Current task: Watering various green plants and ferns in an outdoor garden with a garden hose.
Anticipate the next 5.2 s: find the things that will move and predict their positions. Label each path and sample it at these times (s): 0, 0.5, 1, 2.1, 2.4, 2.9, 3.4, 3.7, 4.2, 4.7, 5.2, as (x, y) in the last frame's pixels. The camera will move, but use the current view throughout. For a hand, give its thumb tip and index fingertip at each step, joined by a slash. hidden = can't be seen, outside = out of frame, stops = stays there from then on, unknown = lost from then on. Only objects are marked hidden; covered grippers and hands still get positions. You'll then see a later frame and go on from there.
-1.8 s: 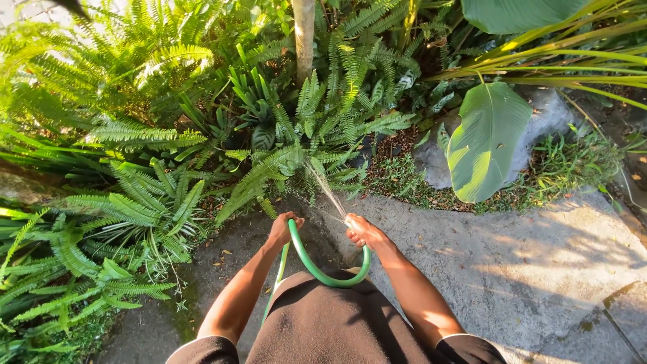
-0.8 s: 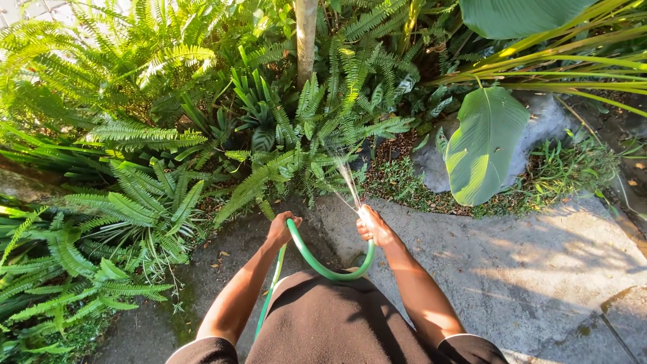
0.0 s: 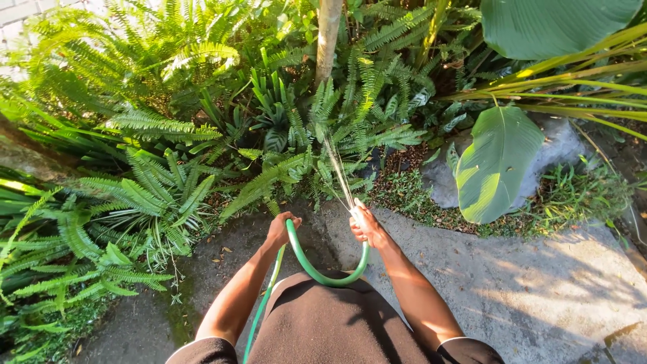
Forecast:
green garden hose: (329, 281) (322, 279) (317, 277) (336, 267) (346, 263) (353, 255) (349, 256) (340, 260) (333, 264) (327, 266) (325, 268)
left hand: (301, 220)/(296, 225) (289, 221)/(285, 226) (286, 219)/(282, 225) (290, 219)/(285, 224) (294, 221)/(290, 226) (303, 212)/(298, 220) (307, 207)/(302, 215) (305, 206)/(302, 212) (302, 210)/(298, 217) (293, 214)/(290, 219) (289, 216)/(285, 223)
right hand: (353, 206)/(347, 207) (344, 199)/(341, 204) (339, 198)/(338, 193) (327, 187)/(322, 191) (330, 180)/(342, 196) (347, 174)/(341, 179) (361, 172)/(355, 175) (360, 176)/(360, 190) (360, 184)/(355, 177) (357, 185)/(350, 178) (350, 179)/(351, 199)

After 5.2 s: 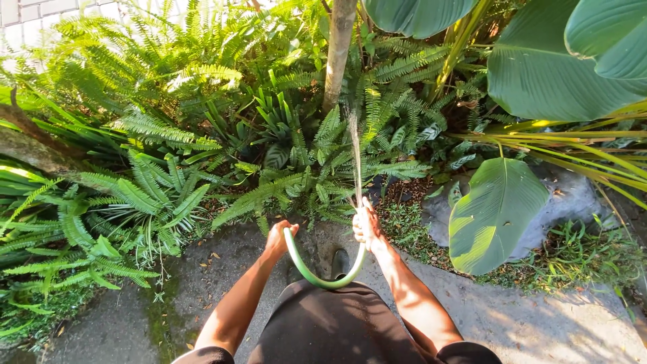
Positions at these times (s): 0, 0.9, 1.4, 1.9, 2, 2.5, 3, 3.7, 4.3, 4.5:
left hand: (298, 226)/(293, 232) (292, 226)/(288, 233) (281, 230)/(280, 238) (281, 230)/(281, 236) (278, 233)/(279, 238) (268, 241)/(269, 245) (264, 245)/(264, 248) (266, 242)/(267, 246) (261, 247)/(263, 251) (260, 248)/(261, 251)
right hand: (363, 200)/(361, 219) (348, 197)/(345, 208) (339, 198)/(340, 209) (319, 195)/(329, 209) (316, 196)/(326, 209) (297, 207)/(309, 218) (297, 213)/(304, 226) (302, 208)/(312, 224) (292, 210)/(299, 222) (285, 213)/(294, 226)

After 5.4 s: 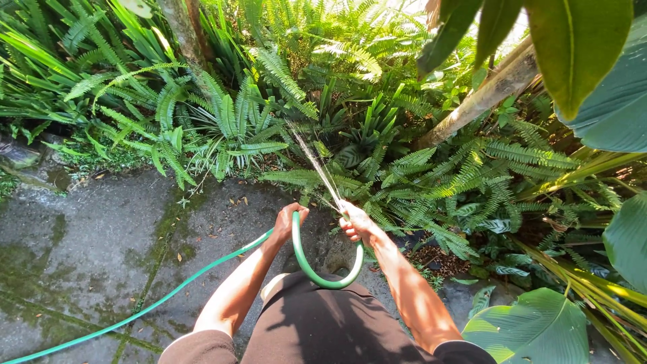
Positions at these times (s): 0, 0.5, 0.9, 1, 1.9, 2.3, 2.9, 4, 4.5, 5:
green garden hose: (329, 284) (337, 286) (346, 291) (347, 291) (332, 284) (321, 286) (318, 283) (331, 284) stops
left hand: (307, 211)/(304, 212) (324, 211)/(320, 214) (339, 216)/(334, 218) (340, 216)/(335, 218) (312, 210)/(307, 211) (302, 212)/(298, 213) (301, 210)/(298, 212) (322, 213)/(317, 214) stops
right hand: (343, 202)/(344, 216) (372, 206)/(366, 225) (389, 215)/(382, 227) (389, 215)/(381, 231) (341, 201)/(343, 219) (329, 206)/(330, 221) (337, 197)/(340, 215) (381, 207)/(372, 222) (393, 215)/(385, 224) (378, 207)/(369, 221)

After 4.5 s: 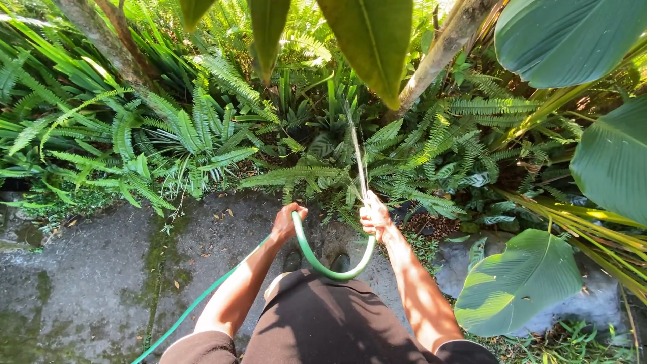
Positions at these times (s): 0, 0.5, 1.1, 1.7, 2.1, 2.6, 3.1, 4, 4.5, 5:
green garden hose: (334, 275) (330, 276) (321, 279) (320, 277) (325, 272) (330, 272) (331, 269) (332, 276) stops
left hand: (307, 211)/(302, 214) (302, 211)/(298, 214) (283, 214)/(279, 215) (281, 213)/(279, 215) (285, 210)/(282, 212) (295, 209)/(292, 210) (299, 208)/(296, 210) (311, 213)/(307, 214) stops
right hand: (370, 192)/(366, 203) (355, 189)/(350, 205) (324, 202)/(316, 195) (319, 192)/(319, 205) (337, 187)/(340, 196) (345, 188)/(344, 198) (365, 186)/(364, 199) (380, 201)/(378, 215) (376, 202)/(375, 217) (384, 205)/(377, 217)

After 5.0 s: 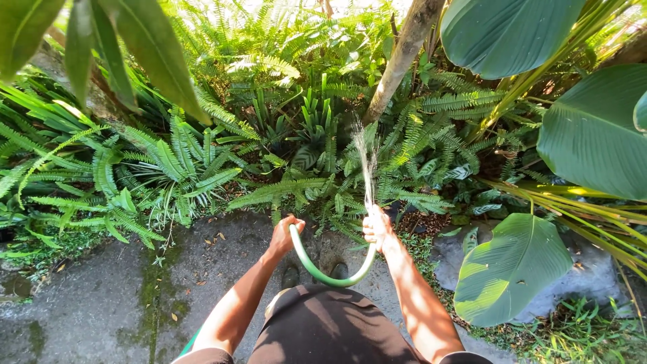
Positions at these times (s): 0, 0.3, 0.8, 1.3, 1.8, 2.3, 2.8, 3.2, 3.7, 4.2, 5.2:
green garden hose: (333, 282) (329, 282) (321, 279) (316, 278) (314, 281) (312, 279) (311, 280) (310, 280) (308, 285) (301, 287) (296, 296)
left hand: (304, 223)/(301, 227) (302, 222)/(301, 226) (294, 222)/(292, 225) (290, 222)/(287, 225) (289, 222)/(288, 225) (288, 220)/(287, 223) (290, 219)/(290, 222) (290, 220)/(289, 223) (289, 219)/(289, 223) (277, 222)/(278, 224) (274, 229)/(274, 229)
right hand: (375, 205)/(370, 217) (368, 208)/(370, 219) (363, 206)/(363, 216) (359, 203)/(359, 213) (359, 204)/(359, 215) (359, 205)/(359, 216) (362, 207)/(359, 216) (363, 209)/(360, 217) (344, 206)/(347, 218) (327, 201)/(330, 214) (310, 208)/(317, 225)

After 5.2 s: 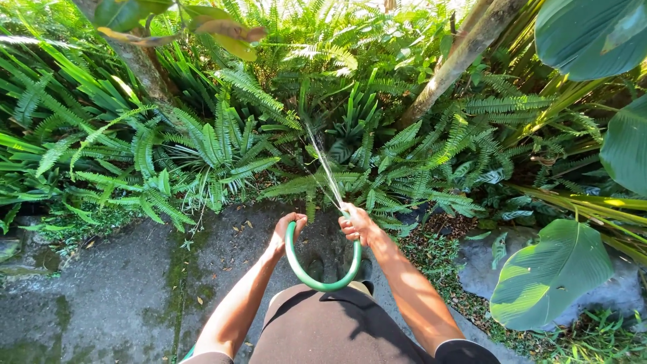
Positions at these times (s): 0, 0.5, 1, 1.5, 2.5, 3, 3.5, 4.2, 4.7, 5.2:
green garden hose: (323, 287) (331, 288) (334, 292) (338, 298) (337, 307) (335, 307) (333, 304) (326, 299) (329, 293) (332, 293)
left hand: (305, 219)/(305, 220) (319, 219)/(319, 220) (324, 224)/(323, 227) (326, 229)/(324, 230) (337, 237)/(335, 238) (324, 237)/(322, 236) (321, 230)/(319, 228) (314, 225)/(312, 223) (319, 222)/(318, 221) (325, 223)/(322, 222)
right hand: (342, 202)/(349, 219) (370, 213)/(371, 227) (371, 227)/(372, 236) (362, 237)/(366, 244) (374, 257)/(373, 262) (358, 241)/(364, 252) (358, 215)/(359, 237) (341, 220)/(337, 204) (354, 215)/(350, 203) (366, 217)/(362, 208)

